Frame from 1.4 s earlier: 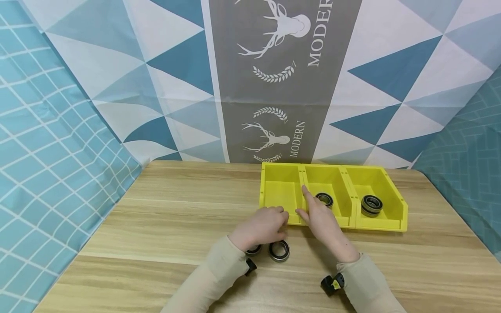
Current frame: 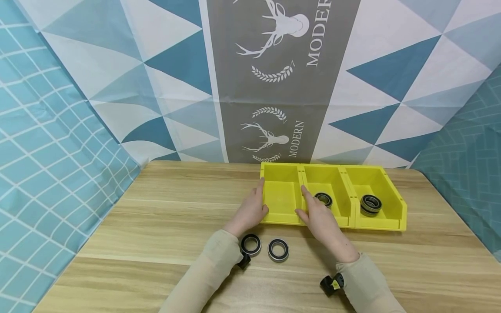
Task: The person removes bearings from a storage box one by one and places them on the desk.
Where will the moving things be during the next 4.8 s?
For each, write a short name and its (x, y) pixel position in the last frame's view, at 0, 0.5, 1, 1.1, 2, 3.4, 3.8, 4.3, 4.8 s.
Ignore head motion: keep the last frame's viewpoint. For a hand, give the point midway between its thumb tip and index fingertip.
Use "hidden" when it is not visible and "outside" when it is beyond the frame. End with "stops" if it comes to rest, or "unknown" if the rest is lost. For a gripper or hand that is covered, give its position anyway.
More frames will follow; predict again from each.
right hand: (296, 199) (296, 198) (305, 190) (307, 189) (310, 198) stops

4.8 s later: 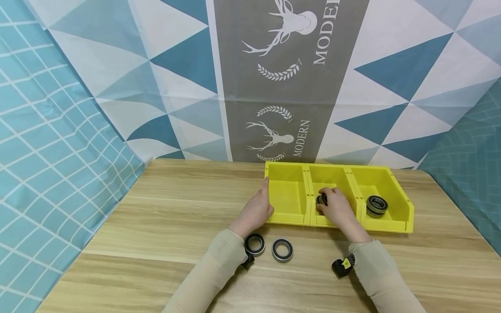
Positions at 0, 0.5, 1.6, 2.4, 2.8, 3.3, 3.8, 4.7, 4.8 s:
black and silver ring bearing: (325, 199) (325, 199) (326, 201) (326, 203) (326, 204) (327, 206) (328, 208) (322, 220) (322, 221)
right hand: (316, 199) (317, 199) (316, 201) (316, 204) (316, 204) (317, 206) (319, 210) (312, 223) (311, 224)

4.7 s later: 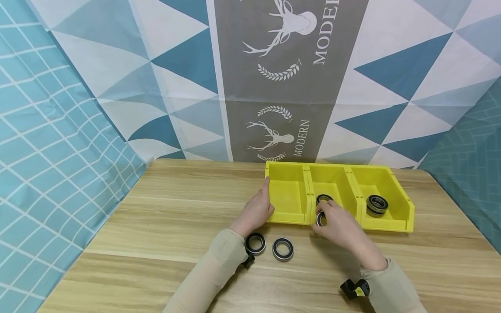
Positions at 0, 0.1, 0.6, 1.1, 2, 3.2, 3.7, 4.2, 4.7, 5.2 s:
black and silver ring bearing: (323, 219) (322, 220) (314, 230) (311, 240) (310, 245) (311, 248) hidden hidden hidden hidden
right hand: (312, 222) (311, 223) (304, 235) (300, 247) (299, 252) (298, 253) (298, 251) (300, 252) (300, 252) (303, 242)

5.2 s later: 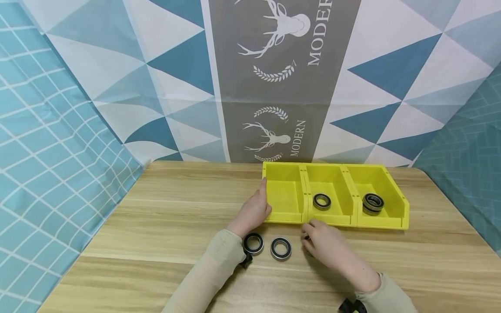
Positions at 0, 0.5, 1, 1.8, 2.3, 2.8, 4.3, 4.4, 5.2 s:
right hand: (300, 241) (312, 220) (313, 214) (313, 210) (313, 204) stops

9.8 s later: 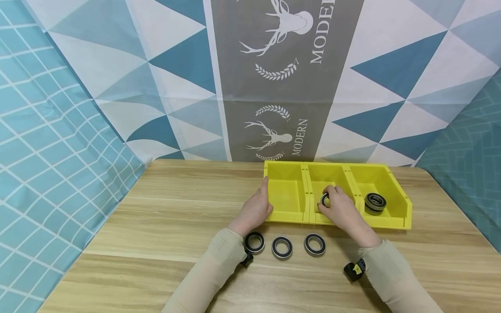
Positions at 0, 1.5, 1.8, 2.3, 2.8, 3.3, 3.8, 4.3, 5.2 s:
black and silver ring bearing: (327, 200) (333, 208) (334, 214) (337, 223) (339, 231) (338, 238) (337, 244) stops
right hand: (320, 199) (323, 212) (324, 216) (327, 223) (329, 231) (328, 241) (328, 249) stops

